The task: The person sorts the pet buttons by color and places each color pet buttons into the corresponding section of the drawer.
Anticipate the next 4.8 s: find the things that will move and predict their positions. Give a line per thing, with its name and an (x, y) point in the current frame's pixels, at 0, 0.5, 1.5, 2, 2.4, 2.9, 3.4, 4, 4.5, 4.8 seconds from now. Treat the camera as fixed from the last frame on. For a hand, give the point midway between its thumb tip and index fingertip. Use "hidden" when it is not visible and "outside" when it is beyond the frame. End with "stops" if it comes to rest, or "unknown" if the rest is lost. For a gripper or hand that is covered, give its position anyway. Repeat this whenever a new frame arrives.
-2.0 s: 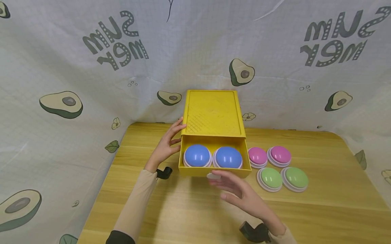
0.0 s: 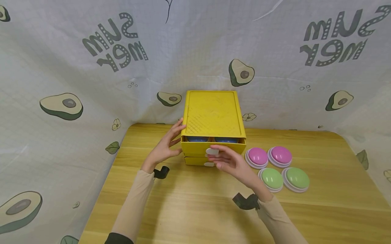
right hand: (221, 157) (221, 154) (220, 150) (221, 151) (225, 158) (220, 164) (218, 160) (218, 160) (219, 164) (218, 169)

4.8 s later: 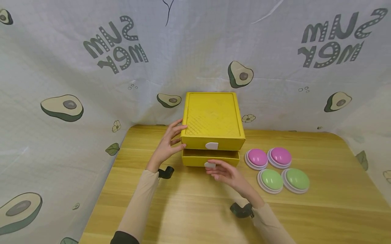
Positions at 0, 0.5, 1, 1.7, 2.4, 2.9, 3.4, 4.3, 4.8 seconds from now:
yellow drawer with white handle: (211, 159) (211, 163) (211, 166) (211, 170) (211, 172) stops
right hand: (218, 170) (219, 180) (220, 186) (221, 197) (221, 202) (221, 204) (221, 206) (253, 192) (268, 183)

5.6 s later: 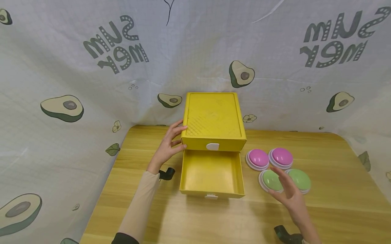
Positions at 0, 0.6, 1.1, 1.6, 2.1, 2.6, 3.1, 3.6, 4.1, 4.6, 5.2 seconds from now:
green pet button: (271, 181) (271, 181) (271, 181) (271, 181) (270, 182) (269, 183) (271, 182) (266, 174) (265, 172) (269, 177) (250, 178)
right hand: (281, 180) (285, 180) (285, 180) (282, 179) (280, 181) (279, 182) (281, 181) (279, 175) (278, 172) (280, 176) (260, 176)

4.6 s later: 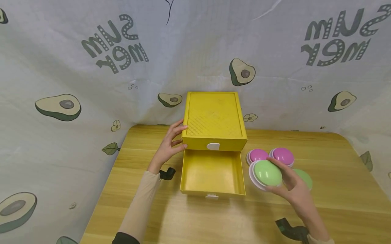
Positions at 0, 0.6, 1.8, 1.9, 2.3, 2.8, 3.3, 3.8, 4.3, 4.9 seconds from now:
green pet button: (266, 174) (246, 174) (203, 172) (201, 172) (198, 172) (196, 174) (196, 175) (197, 178) stops
right hand: (278, 174) (257, 173) (210, 169) (208, 170) (204, 171) (202, 172) (202, 174) (202, 174) (203, 171) (214, 169)

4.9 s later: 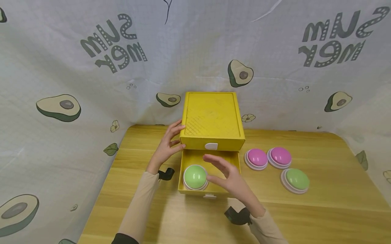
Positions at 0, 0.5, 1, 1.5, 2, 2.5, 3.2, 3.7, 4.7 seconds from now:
right hand: (213, 168) (230, 164) (248, 163) (263, 165) (277, 167) (294, 172) (306, 175) (310, 176) (310, 179)

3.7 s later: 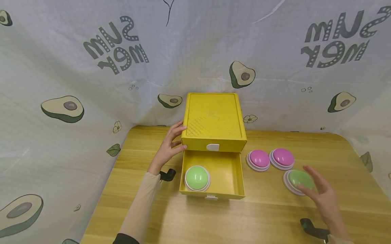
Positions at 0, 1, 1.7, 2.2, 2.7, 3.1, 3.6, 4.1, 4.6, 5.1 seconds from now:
green pet button: (298, 182) (298, 182) (299, 182) (298, 182) (299, 181) (298, 179) (296, 177) (290, 175) (275, 172) (256, 173)
right hand: (312, 176) (313, 179) (311, 180) (310, 180) (311, 179) (311, 177) (308, 176) (302, 174) (285, 172) (266, 172)

